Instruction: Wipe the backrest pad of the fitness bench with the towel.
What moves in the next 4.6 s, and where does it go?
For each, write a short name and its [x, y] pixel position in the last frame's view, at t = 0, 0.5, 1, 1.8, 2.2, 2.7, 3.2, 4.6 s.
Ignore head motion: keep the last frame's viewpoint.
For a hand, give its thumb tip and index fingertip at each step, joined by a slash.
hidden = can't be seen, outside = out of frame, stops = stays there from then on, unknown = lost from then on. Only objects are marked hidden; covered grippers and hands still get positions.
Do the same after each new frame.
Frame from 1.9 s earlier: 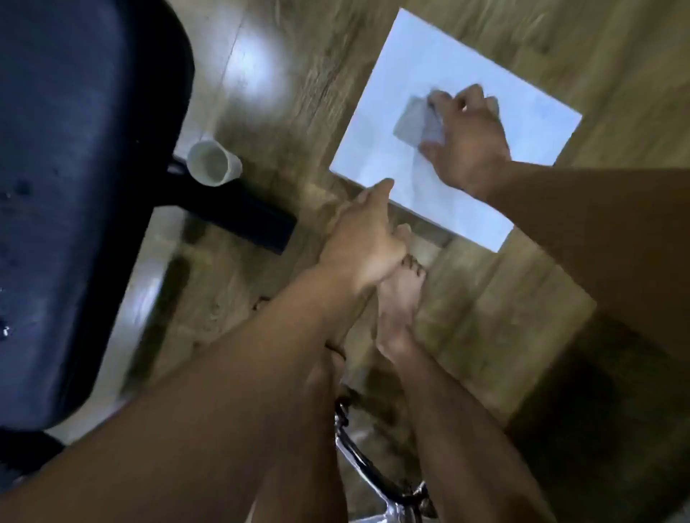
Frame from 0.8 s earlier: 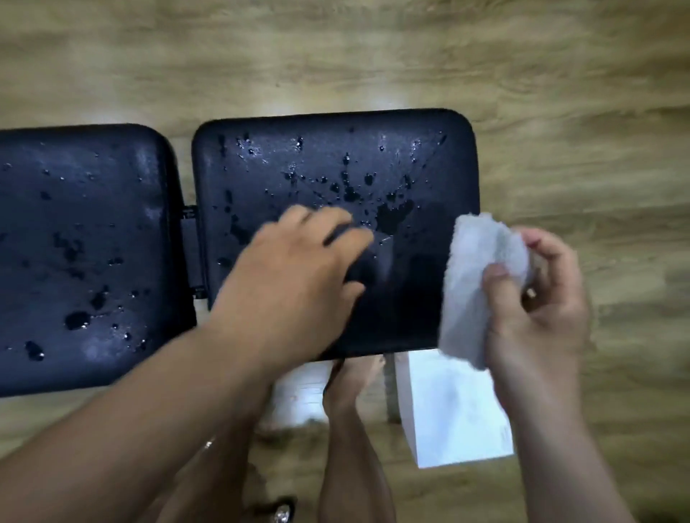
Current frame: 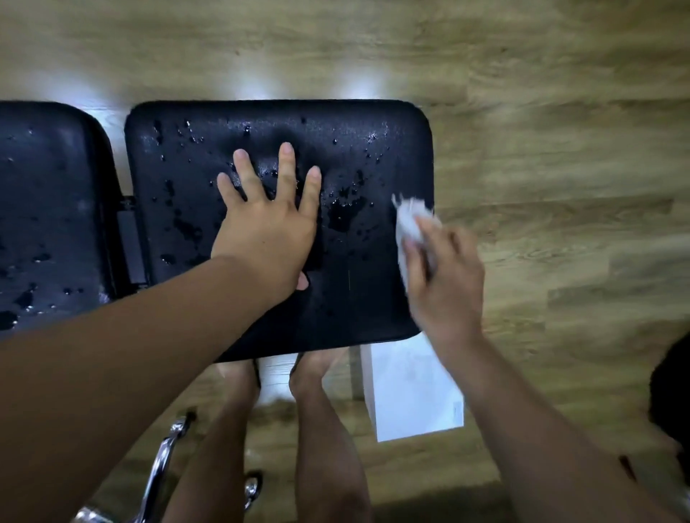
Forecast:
small light grey towel: [412, 235] [412, 220] [389, 122] [386, 324] [384, 133] [396, 135] [401, 238] [371, 113]
left hand: [310, 270]/[310, 158] [311, 271]/[311, 158] [311, 269]/[310, 158] [312, 265]/[311, 159] [306, 263]/[311, 158] [302, 260]/[311, 158] [297, 258]/[312, 159] [292, 263]/[309, 158]
right hand: [412, 253]/[417, 230] [413, 226]/[420, 207] [392, 130]/[401, 108] [398, 318]/[393, 297] [394, 142]/[399, 120] [396, 112]/[403, 100] [398, 201]/[400, 186] [372, 96]/[379, 89]

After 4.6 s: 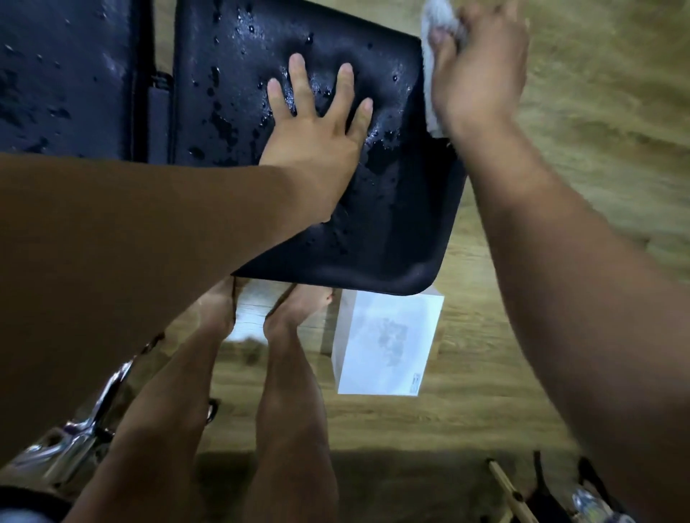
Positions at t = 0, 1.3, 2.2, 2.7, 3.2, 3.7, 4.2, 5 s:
small light grey towel: [436, 59] [408, 84] [351, 304] [363, 356] [366, 279] [390, 155] [391, 71] [366, 84]
left hand: [315, 195]/[363, 88] [314, 198]/[362, 90] [315, 192]/[365, 87] [323, 213]/[368, 92] [185, 222]/[180, 67] [198, 215]/[175, 63] stops
right hand: [445, 40]/[451, 36] [413, 72]/[422, 57] [357, 323]/[353, 303] [373, 361]/[381, 344] [368, 281]/[377, 266] [394, 153]/[402, 141] [403, 72]/[394, 73] [375, 100]/[385, 102]

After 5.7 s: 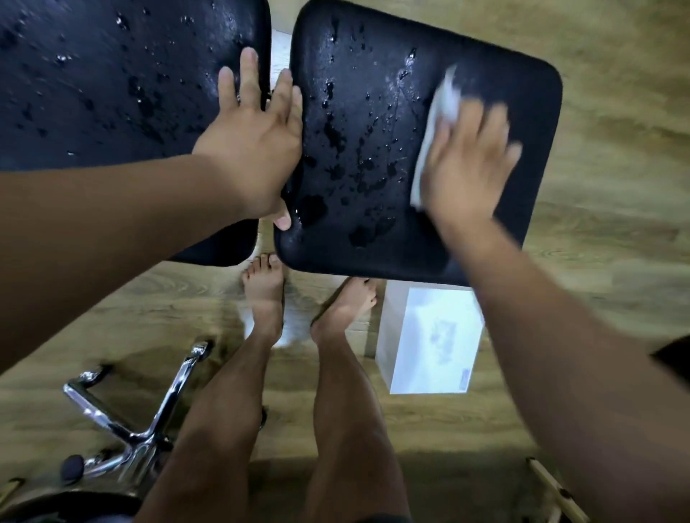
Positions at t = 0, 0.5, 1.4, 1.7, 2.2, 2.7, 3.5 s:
small light grey towel: [437, 129] [425, 93] [388, 244] [411, 95] [382, 210] [376, 228] [350, 251]
right hand: [453, 120]/[465, 114] [462, 67]/[457, 55] [390, 245]/[394, 230] [441, 94]/[437, 85] [396, 199]/[400, 189] [387, 228]/[391, 219] [364, 244]/[366, 228]

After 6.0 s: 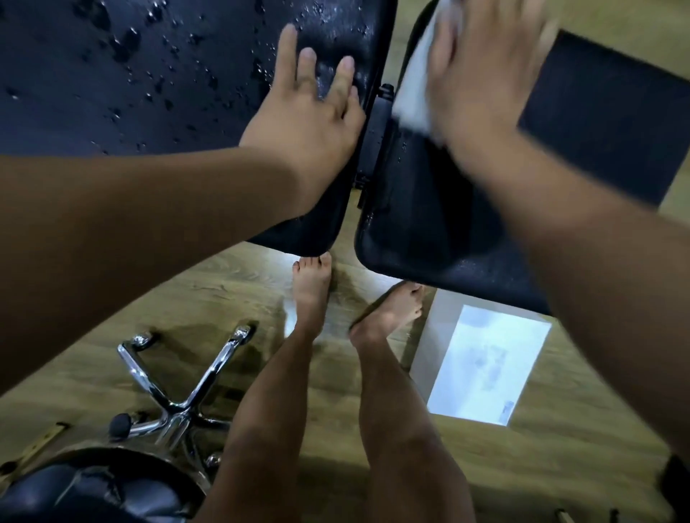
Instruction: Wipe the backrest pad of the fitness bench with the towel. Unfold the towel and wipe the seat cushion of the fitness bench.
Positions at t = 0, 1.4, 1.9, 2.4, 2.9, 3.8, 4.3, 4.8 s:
small light grey towel: [423, 81] [442, 290] [506, 251] [527, 262] [552, 262] [508, 203] [497, 203] [536, 100]
left hand: [301, 247]/[302, 232] [428, 186]/[410, 113] [507, 242]/[493, 242] [495, 238]/[504, 251] [527, 239]/[508, 263] [475, 271]/[464, 201] [477, 275]/[466, 207] [497, 142]/[497, 75]
right hand: [415, 35]/[426, 50] [479, 273]/[478, 259] [532, 279]/[534, 256] [581, 263]/[558, 269] [590, 255]/[599, 243] [531, 229]/[566, 194] [519, 264]/[552, 223] [543, 144]/[605, 101]

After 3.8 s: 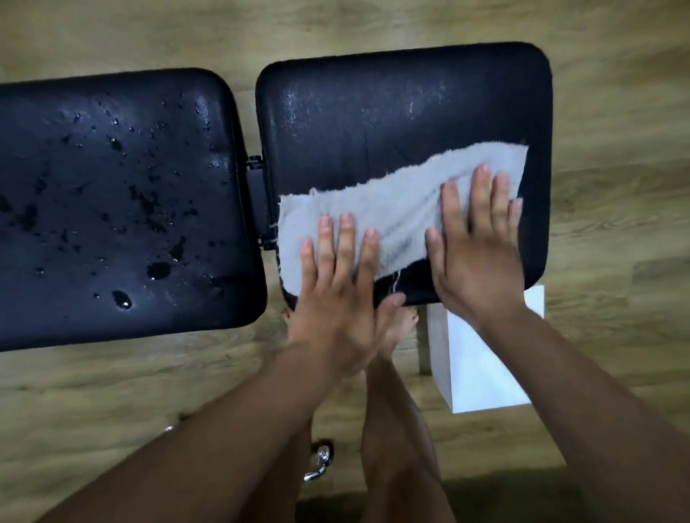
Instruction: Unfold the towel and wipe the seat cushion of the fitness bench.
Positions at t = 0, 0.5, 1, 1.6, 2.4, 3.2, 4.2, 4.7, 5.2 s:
small light grey towel: [401, 213] [391, 217] [383, 118] [401, 141] [421, 262] [448, 274] [462, 171] [341, 73] [341, 161]
left hand: [392, 287]/[361, 227] [396, 290]/[365, 231] [363, 167]/[339, 112] [371, 173]/[361, 115] [403, 313]/[386, 263] [428, 317]/[435, 270] [467, 208]/[480, 158] [307, 71]/[283, 65] [352, 278]/[323, 232]
right hand: [435, 228]/[456, 183] [434, 264]/[452, 215] [409, 151]/[447, 93] [431, 164]/[457, 105] [444, 284]/[465, 234] [473, 300]/[503, 260] [512, 165]/[555, 129] [325, 60]/[342, 61] [344, 213]/[336, 156]

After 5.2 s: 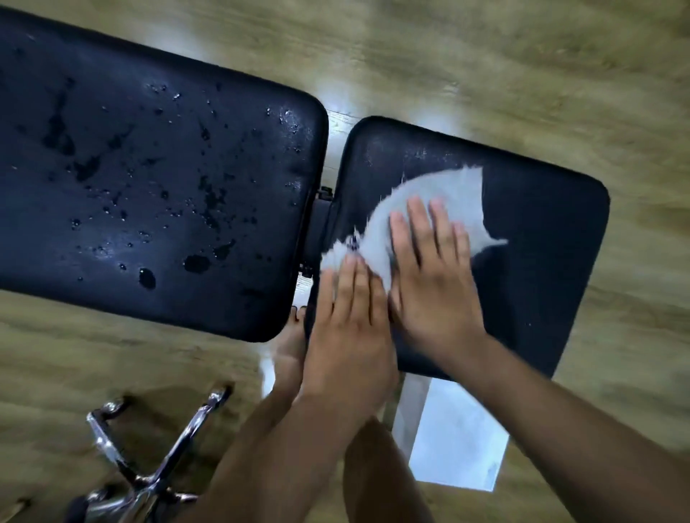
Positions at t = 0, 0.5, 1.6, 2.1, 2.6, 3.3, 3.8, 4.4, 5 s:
small light grey towel: [408, 221] [404, 126] [443, 335] [337, 319] [351, 425] [421, 367] [478, 376] [550, 256] [429, 306]
left hand: [380, 332]/[365, 277] [406, 175]/[377, 114] [429, 362]/[459, 332] [328, 337]/[330, 283] [342, 460]/[346, 459] [411, 422]/[376, 409] [409, 379]/[439, 347] [511, 228]/[510, 219] [384, 309]/[394, 299]
right hand: [393, 268]/[404, 214] [413, 121]/[425, 115] unknown

